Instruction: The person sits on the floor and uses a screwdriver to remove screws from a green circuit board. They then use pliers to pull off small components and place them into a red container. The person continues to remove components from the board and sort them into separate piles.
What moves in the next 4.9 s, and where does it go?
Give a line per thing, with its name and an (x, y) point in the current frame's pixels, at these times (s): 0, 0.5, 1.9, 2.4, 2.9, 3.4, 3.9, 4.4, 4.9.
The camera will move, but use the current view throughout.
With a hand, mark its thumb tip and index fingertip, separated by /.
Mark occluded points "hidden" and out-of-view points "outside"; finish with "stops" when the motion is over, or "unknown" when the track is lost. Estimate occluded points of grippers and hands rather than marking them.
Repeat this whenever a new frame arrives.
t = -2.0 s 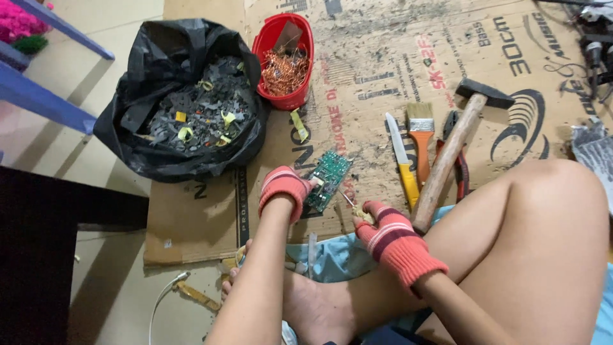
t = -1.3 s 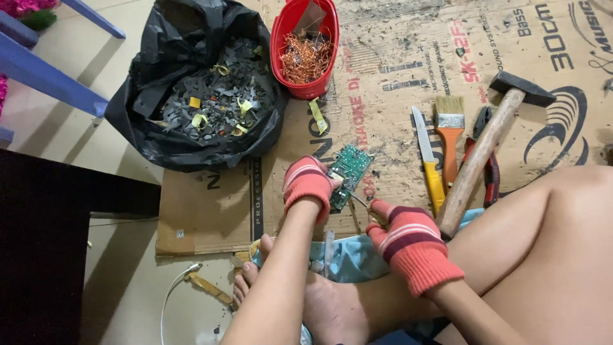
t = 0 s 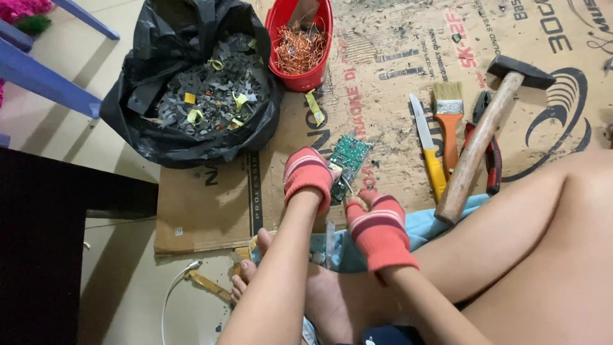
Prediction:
green circuit board: (346, 165) (344, 165) (354, 151) (341, 163) (349, 151) (349, 153) (346, 157) (349, 154) (350, 152)
screwdriver with wrapped handle: (356, 198) (353, 198) (375, 189) (375, 189) (381, 189) (380, 192) stops
left hand: (340, 179)/(334, 163) (338, 181)/(335, 164) (339, 171)/(351, 157) (292, 143)/(298, 125) (337, 179)/(342, 161) (343, 172)/(346, 151) (349, 182)/(342, 171) (357, 178)/(349, 169) (346, 183)/(353, 177)
right hand: (353, 201)/(356, 194) (351, 202)/(359, 193) (377, 198)/(378, 184) (374, 199)/(377, 184) (381, 197)/(383, 186) (378, 200)/(381, 188) (376, 200)/(379, 188) stops

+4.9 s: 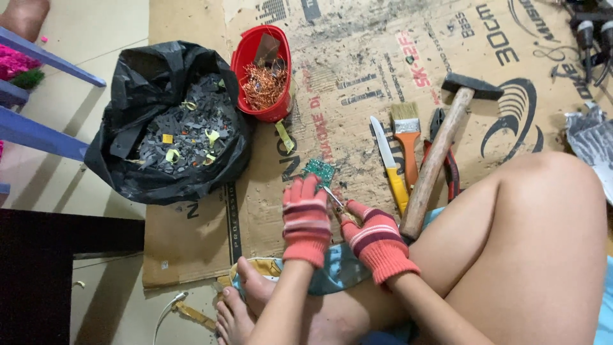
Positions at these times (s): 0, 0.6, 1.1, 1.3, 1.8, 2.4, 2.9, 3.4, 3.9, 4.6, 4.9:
green circuit board: (318, 176) (313, 194) (319, 185) (324, 194) (327, 200) (325, 200) (323, 197) (317, 197) (326, 197) stops
screwdriver with wrapped handle: (345, 211) (348, 217) (350, 203) (354, 197) (371, 189) (353, 199) (357, 196) (357, 191) (332, 178) (327, 165) (331, 162)
left hand: (316, 206)/(322, 199) (237, 177)/(199, 159) (307, 195)/(287, 181) (312, 202)/(296, 192) (317, 203)/(306, 202) (309, 195)/(301, 191) (310, 197)/(301, 191) (306, 205)/(294, 196) (309, 204)/(293, 199) (318, 201)/(299, 200) (318, 201)/(298, 206)
right hand: (342, 222)/(346, 207) (348, 230)/(350, 210) (348, 225)/(351, 203) (354, 211)/(354, 194) (371, 205)/(368, 193) (352, 208)/(352, 202) (360, 206)/(356, 197) (358, 205)/(356, 192) (337, 179)/(336, 173) (319, 145)/(325, 145) (327, 147)/(330, 148)

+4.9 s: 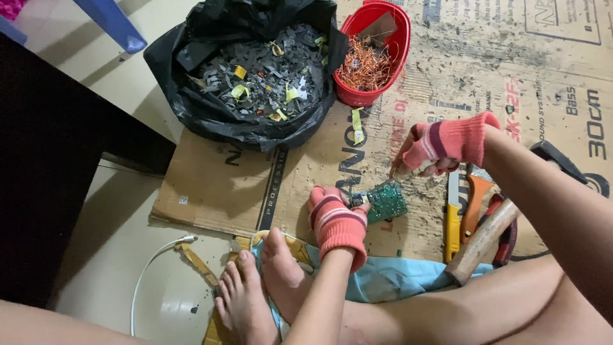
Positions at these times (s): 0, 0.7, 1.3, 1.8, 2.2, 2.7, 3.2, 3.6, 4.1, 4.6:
green circuit board: (376, 203) (374, 200) (371, 204) (374, 200) (375, 201) (377, 200) (377, 201) (374, 201) (378, 198) (364, 205)
screwdriver with wrapped handle: (396, 174) (383, 174) (381, 176) (380, 178) (380, 181) (393, 177) (372, 178) (381, 185) (408, 183) (436, 181)
wooden-handled hammer: (498, 220) (498, 220) (498, 220) (498, 220) (498, 220) (498, 220) (498, 220) (498, 220) (498, 220) (511, 185)
left hand: (365, 206)/(342, 201) (357, 203)/(335, 202) (368, 208)/(346, 203) (362, 205)/(340, 201) (361, 204)/(340, 201) (367, 207)/(345, 202) (363, 207)/(342, 202) (362, 207)/(342, 202) (366, 204)/(344, 194) (356, 211)/(326, 197)
right hand: (402, 159)/(398, 160) (395, 165)/(388, 170) (380, 218)/(378, 202) (391, 169)/(392, 161) (387, 182)/(381, 182) (391, 178)/(392, 172) (397, 165)/(395, 163) (388, 191)/(386, 193) (412, 194)/(407, 174) (454, 205)/(476, 189)

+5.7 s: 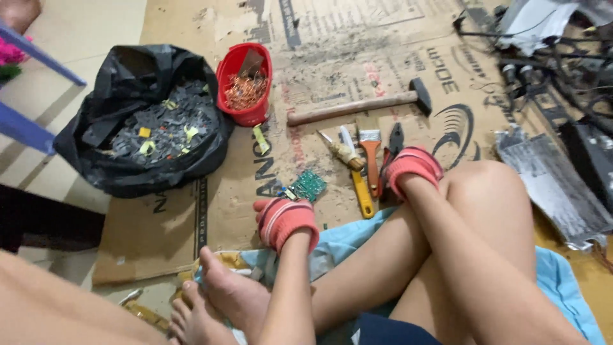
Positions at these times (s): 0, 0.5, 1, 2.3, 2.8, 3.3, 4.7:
green circuit board: (302, 189) (298, 174) (284, 165) (273, 199) (264, 206) (262, 200) (259, 198)
red and black pliers: (392, 153) (387, 156) (394, 181) (322, 197) stops
left hand: (301, 198)/(262, 209) (301, 163)/(267, 167) (254, 142)/(270, 147) (185, 284)/(176, 304) (212, 304)/(194, 291) (200, 287)/(188, 297) (217, 306)/(198, 293)
right hand: (378, 173)/(386, 174) (392, 156)/(390, 161) (382, 187)/(383, 191) (357, 146)/(356, 145) (292, 87)/(291, 89) (258, 151)/(262, 146) (219, 71)/(221, 63)

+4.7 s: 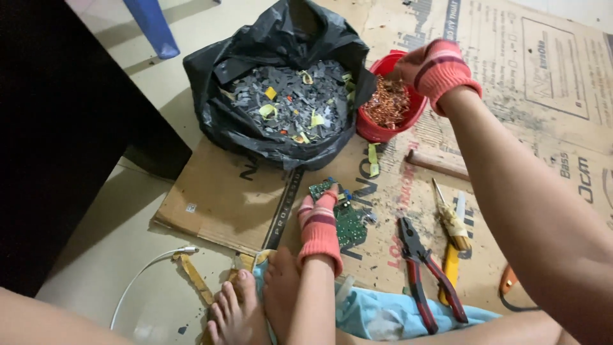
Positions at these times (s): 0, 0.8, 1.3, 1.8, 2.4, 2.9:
green circuit board: (342, 214) (357, 221) (359, 222) (355, 223) (347, 222) (347, 218)
left hand: (253, 299)/(240, 274) (250, 270)/(235, 284) (248, 268)/(233, 284) (240, 273)/(223, 276) (235, 271)/(218, 284) (239, 296)/(230, 274)
right hand: (398, 76)/(402, 67) (505, 229)/(506, 219) (476, 219)/(475, 212) (514, 228)/(511, 223) (489, 226)/(489, 223) (514, 213)/(512, 215)

